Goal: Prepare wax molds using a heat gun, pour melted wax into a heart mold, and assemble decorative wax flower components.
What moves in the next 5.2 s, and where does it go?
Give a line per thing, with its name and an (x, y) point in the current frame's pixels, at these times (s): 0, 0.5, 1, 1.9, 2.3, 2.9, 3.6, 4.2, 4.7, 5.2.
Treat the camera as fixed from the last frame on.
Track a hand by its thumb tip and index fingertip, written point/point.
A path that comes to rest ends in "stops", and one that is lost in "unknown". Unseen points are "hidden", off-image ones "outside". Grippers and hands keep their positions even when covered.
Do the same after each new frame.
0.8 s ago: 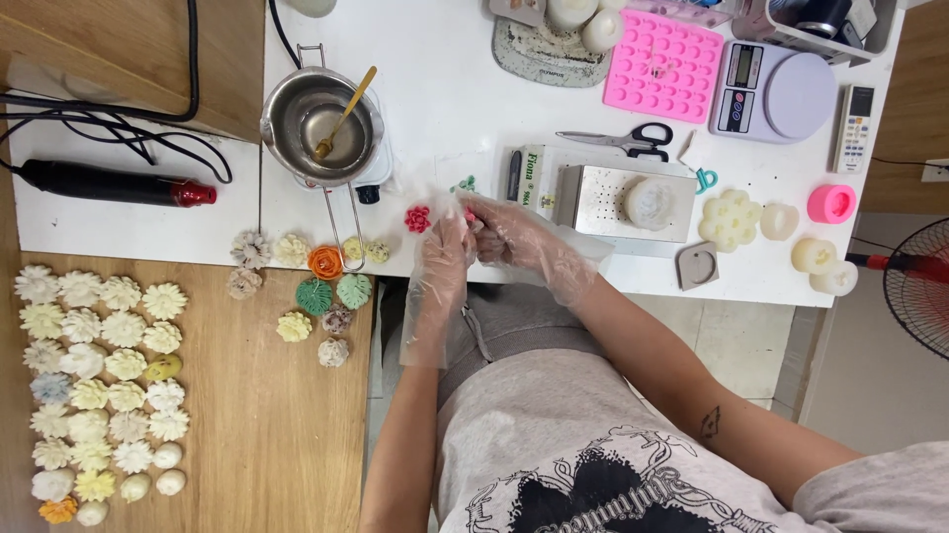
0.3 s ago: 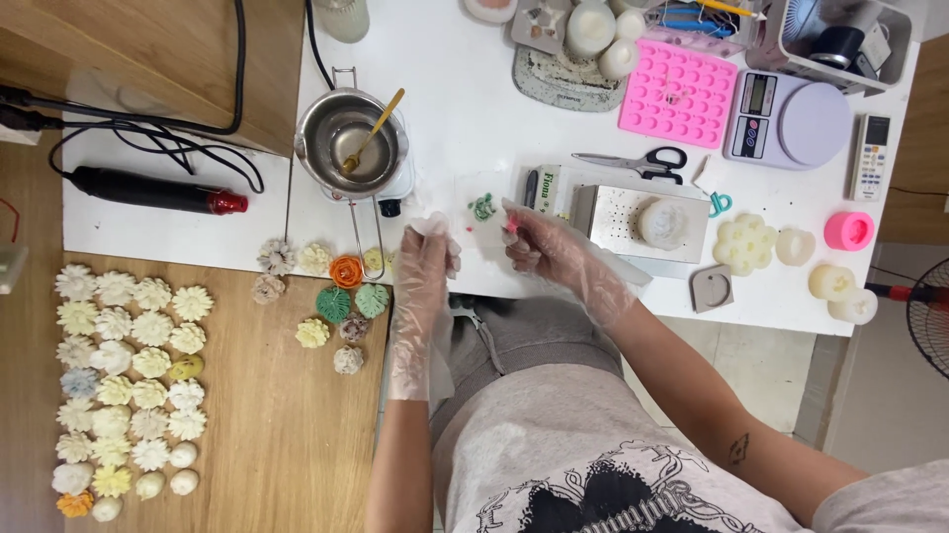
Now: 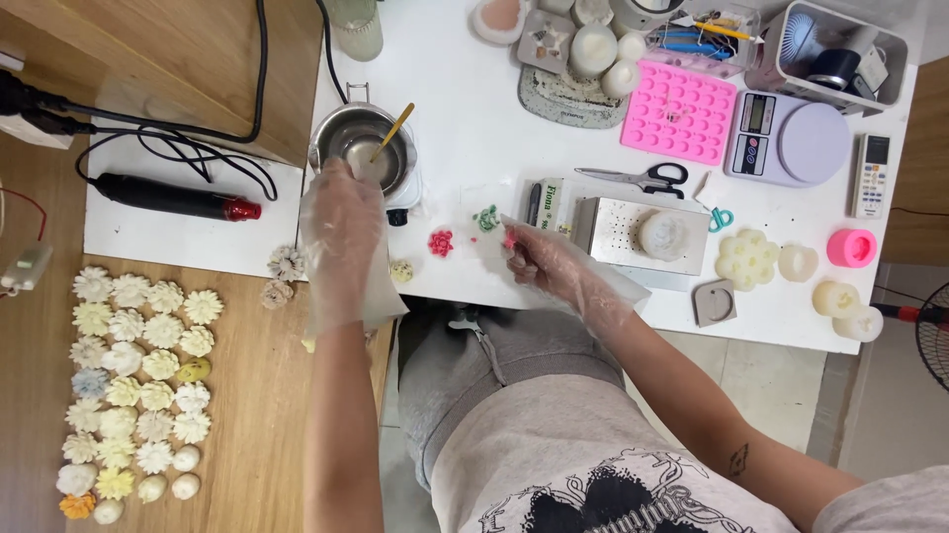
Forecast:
small white mold with pink wax: (509, 240) (504, 231) (473, 234) hidden hidden hidden (485, 235) (510, 246) (518, 236) (523, 232)
left hand: (366, 162)/(355, 186) (360, 156)/(350, 185) (458, 248)/(459, 247) (473, 234)/(481, 227) (461, 223)/(478, 217) (463, 227)/(482, 218) (466, 224)/(479, 204) (486, 224)/(499, 229) (461, 232)/(451, 256) (473, 256)/(449, 255)
right hand: (507, 221)/(515, 248) (507, 217)/(504, 235) (481, 226)/(478, 240) (480, 223)/(481, 236) (487, 230)/(480, 228) (485, 225)/(485, 231) (492, 227)/(475, 238) (524, 231)/(514, 234) (529, 227)/(522, 227) (529, 224)/(517, 229)

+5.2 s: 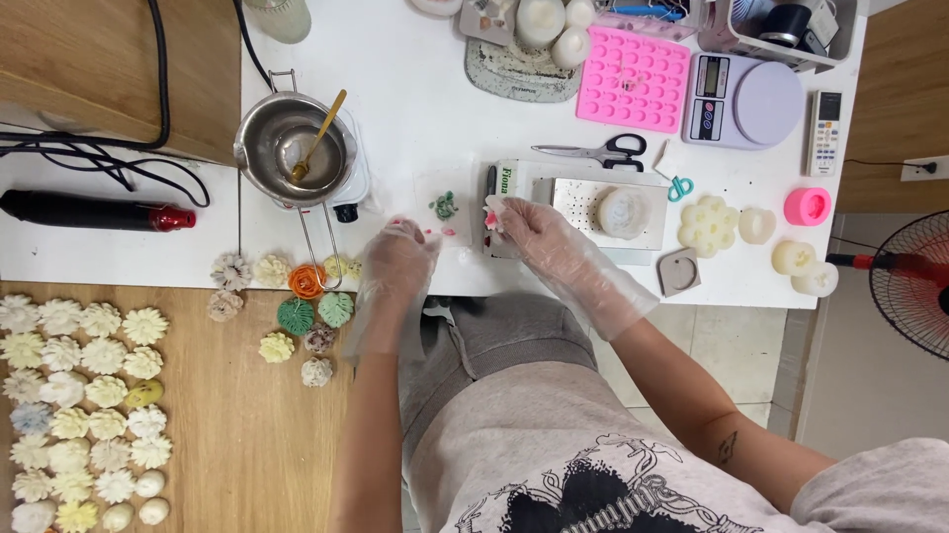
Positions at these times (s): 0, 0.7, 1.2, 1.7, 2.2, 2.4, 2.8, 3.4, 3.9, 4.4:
small white mold with pink wax: (492, 218) (464, 229) (470, 228) (475, 228) (480, 227) (488, 223) (490, 226) (485, 224) (475, 227) hidden
left hand: (443, 244)/(418, 245) (465, 233)/(464, 242) (474, 227)/(468, 230) (478, 232)/(474, 237) (462, 242)/(459, 231) (437, 241)/(437, 228) (431, 226)/(430, 228) (455, 210)/(466, 238) (474, 229)/(474, 232) (475, 234)/(461, 218)
right hand: (498, 210)/(487, 214) (469, 220)/(464, 229) (474, 216)/(474, 225) (477, 214)/(476, 230) (487, 213)/(483, 235) (492, 208)/(490, 232) (492, 209)/(495, 237) (489, 210)/(492, 236) (480, 216)/(471, 223) (477, 214)/(472, 218)

